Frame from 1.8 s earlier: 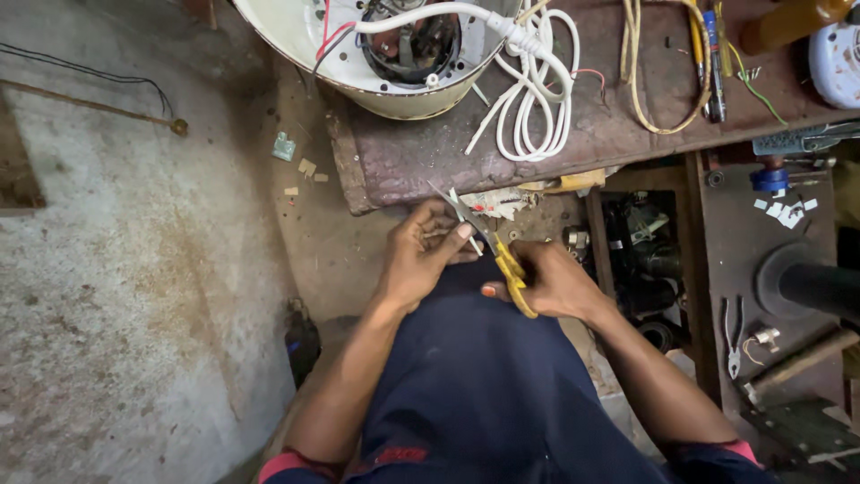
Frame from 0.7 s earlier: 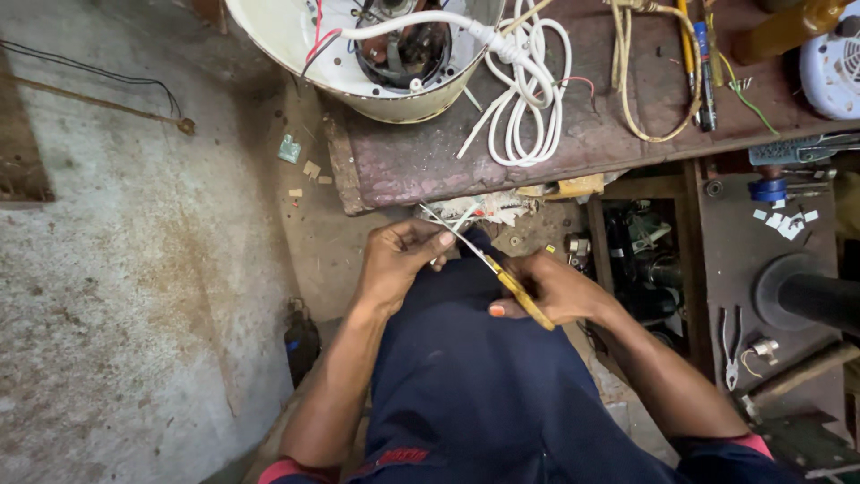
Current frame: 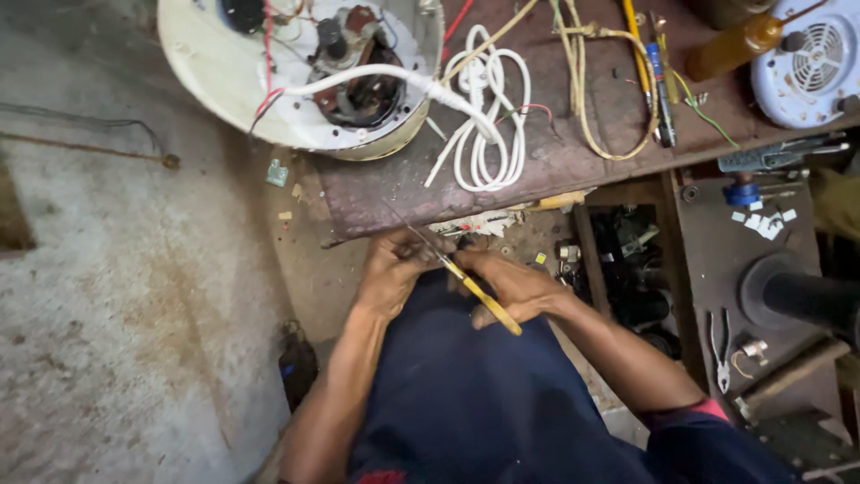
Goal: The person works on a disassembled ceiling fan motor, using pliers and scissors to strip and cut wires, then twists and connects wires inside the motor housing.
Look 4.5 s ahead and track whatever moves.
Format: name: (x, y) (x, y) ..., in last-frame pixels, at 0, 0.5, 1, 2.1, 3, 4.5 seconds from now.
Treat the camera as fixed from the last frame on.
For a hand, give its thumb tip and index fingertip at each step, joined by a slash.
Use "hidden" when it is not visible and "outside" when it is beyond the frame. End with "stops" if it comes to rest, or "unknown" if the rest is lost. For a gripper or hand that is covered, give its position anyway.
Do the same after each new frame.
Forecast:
yellow-handled scissors: (457, 273) (486, 248) (499, 188) (672, 356) (611, 60) (500, 39)
round white motor housing: (306, 65) (306, 65) (306, 65) (306, 65) (306, 65) (255, 58)
white insulating sleeve: (435, 129) (435, 129) (435, 129) (435, 129) (414, 155) hidden
left hand: (437, 252)/(437, 242) (449, 231)/(448, 220) (435, 186)/(425, 174) (563, 179)/(566, 183) (415, 185)/(426, 158) (196, 51)/(176, 37)
right hand: (467, 335)/(457, 283) (478, 308)/(495, 275) (506, 251)/(524, 212) (600, 381)/(613, 386) (584, 110)/(620, 87) (319, 318)/(312, 295)

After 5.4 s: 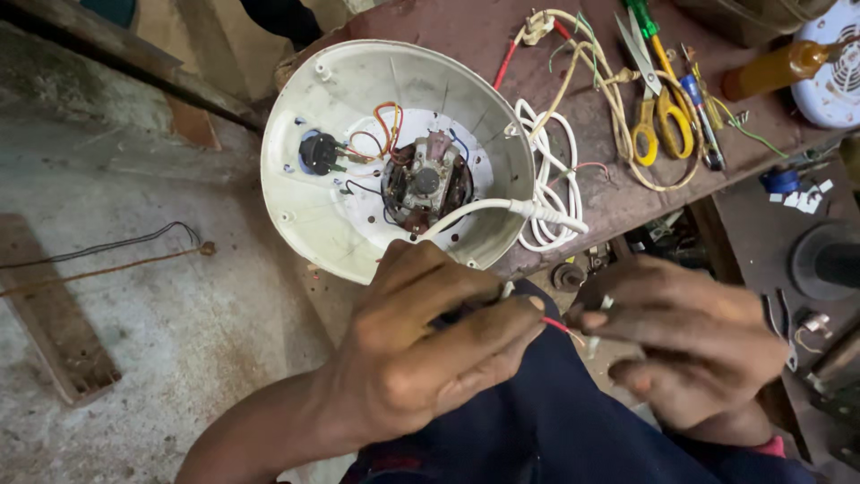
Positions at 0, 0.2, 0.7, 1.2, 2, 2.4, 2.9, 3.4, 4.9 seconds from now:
white insulating sleeve: (599, 324) (586, 308) (588, 308) (589, 308) (573, 296) (575, 295) hidden hidden (572, 284)
white insulating sleeve: (507, 289) (523, 297) (517, 301) (524, 304) (528, 291) (524, 290) (522, 288) (534, 299) (499, 281)
left hand: (529, 328)/(533, 307) (538, 344)/(545, 314) (540, 324)/(549, 305) (542, 327)/(556, 294) (541, 322)/(545, 284) (534, 321)/(544, 281) (544, 311)/(550, 284) (545, 333)/(554, 297) (530, 304)/(533, 269)
right hand: (579, 363)/(591, 309) (577, 365)/(583, 317) (592, 312)/(604, 280) (592, 311)/(599, 282) (575, 300)/(588, 274) (575, 299)/(589, 275) (577, 296)/(582, 274) (579, 303)/(585, 286) (576, 281)/(578, 270)

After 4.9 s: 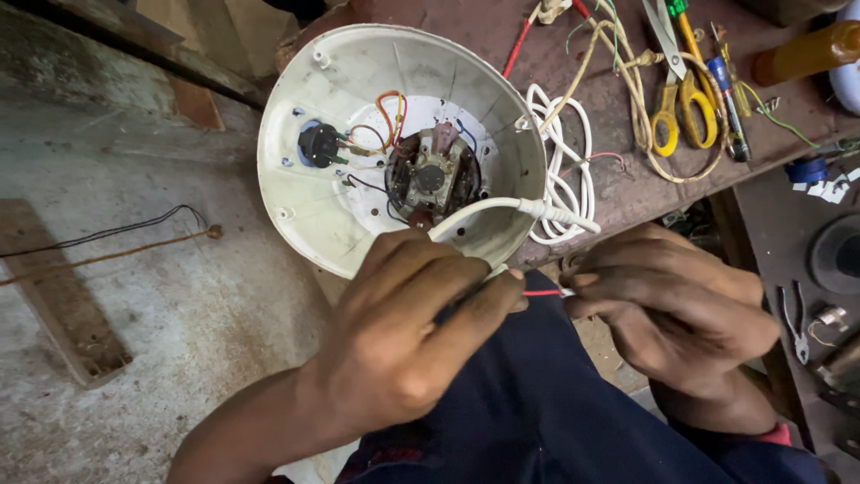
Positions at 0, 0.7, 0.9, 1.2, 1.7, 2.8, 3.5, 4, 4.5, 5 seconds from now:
white power cord: (548, 210) (565, 204) (559, 204) (560, 206) (560, 208) (575, 166) (448, 218) (469, 220) (481, 221) (480, 212)
white insulating sleeve: (567, 292) (543, 280) (541, 279) (533, 279) (510, 285) (360, 170) stops
white insulating sleeve: (497, 272) (493, 261) (491, 259) (491, 254) (467, 248) hidden (332, 330) hidden hidden hidden
left hand: (520, 310)/(525, 274) (517, 301)/(522, 256) (530, 305)/(524, 263) (524, 296)/(515, 263) (463, 281)/(481, 262) (387, 265)/(382, 249) (355, 331)/(331, 309) (369, 335)/(362, 323) (362, 343)/(347, 326) (366, 347)/(352, 325)
right hand: (573, 286)/(577, 274) (580, 288)/(602, 248) (602, 274)/(619, 239) (621, 267)/(653, 240) (604, 266)/(618, 260) (549, 330)/(559, 304) (384, 354)/(393, 329) (367, 354)/(360, 305) (371, 336)/(360, 318) (424, 330)/(415, 312)

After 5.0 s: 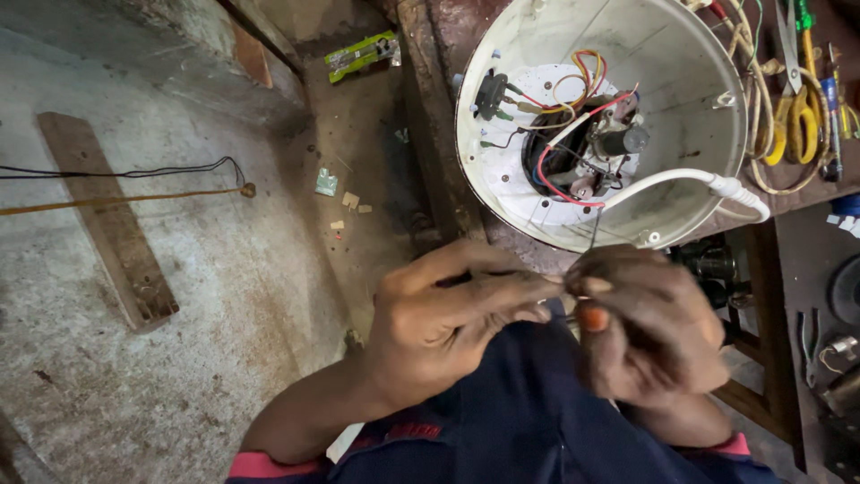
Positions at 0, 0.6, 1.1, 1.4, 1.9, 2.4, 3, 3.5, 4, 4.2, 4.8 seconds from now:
white power cord: (726, 187) (724, 183) (717, 181) (721, 183) (723, 184) (725, 183) (720, 187) (694, 172) (672, 169) (679, 170) (684, 175)
left hand: (526, 305)/(548, 277) (530, 314)/(539, 279) (537, 310)/(542, 273) (538, 315)/(548, 290) (513, 300)/(528, 289) (519, 283)/(511, 251) (535, 286)/(538, 263) (543, 287)/(552, 267) (513, 297)/(523, 275) (468, 259)/(463, 246) (474, 263)/(456, 262)
right hand: (592, 296)/(599, 276) (557, 299)/(570, 281) (552, 295)/(574, 277) (556, 299)/(567, 286) (545, 295)/(552, 275) (557, 292)/(593, 277) (536, 319)/(578, 265) (589, 285)/(599, 273) (596, 304)/(618, 292) (650, 286)/(663, 270) (714, 161)/(728, 135)

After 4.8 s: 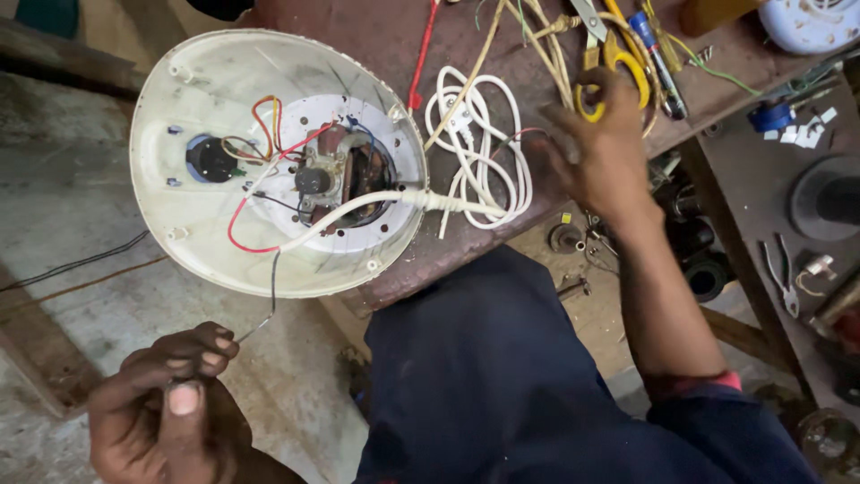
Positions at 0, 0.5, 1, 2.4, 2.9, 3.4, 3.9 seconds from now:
short red wire piece: (533, 130) (581, 263) (375, 470) (313, 335) hidden hidden hidden
short black wire piece: hidden hidden (390, 441) (364, 376) (386, 378) (297, 395) (275, 364)
left hand: (181, 382)/(179, 380) (270, 400)/(181, 361) (348, 436)/(344, 419) (331, 334)/(325, 312) (376, 285)/(391, 253) (257, 410)/(242, 385) (266, 375)/(244, 364)
right hand: (551, 142)/(551, 112) (621, 223)/(623, 202) (458, 467)/(409, 402) (397, 367)/(400, 349) (444, 347)/(440, 334) (340, 399)/(337, 379) (298, 368)/(295, 356)

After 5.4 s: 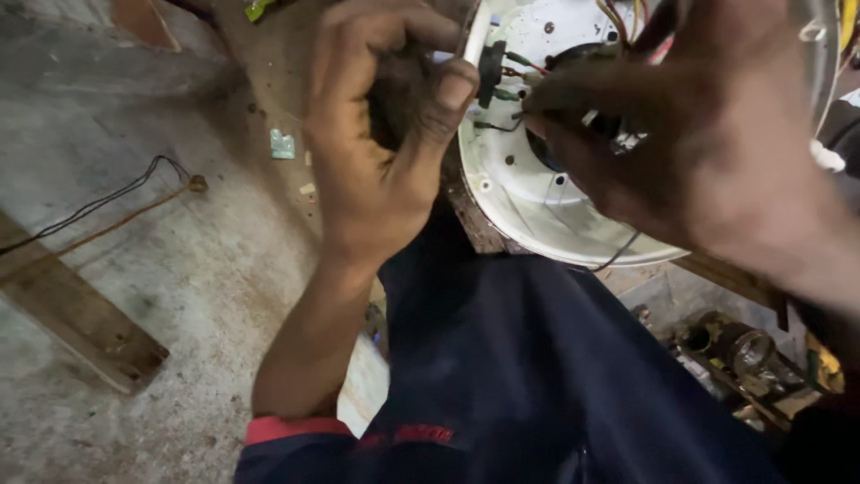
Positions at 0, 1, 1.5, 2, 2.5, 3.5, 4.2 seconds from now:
round white motor housing: (618, 134) (645, 133) (658, 124) (654, 120) (662, 123) (689, 114) (644, 129)
short black wire piece: (527, 102) (525, 98) (531, 104) (537, 111) (520, 102) (629, 126) hidden
left hand: (478, 74)/(454, 47) (481, 99)/(476, 60) (485, 102)/(488, 102) (487, 104)/(484, 75) (488, 106)/(483, 107) (551, 54)/(531, 31) (603, 117)/(619, 105)
right hand: (554, 147)/(550, 101) (557, 114)/(560, 98) (548, 97)/(562, 101) (553, 120)/(562, 96) (528, 91)/(536, 93) (733, 50)/(752, 24) (726, 44)/(742, 29)

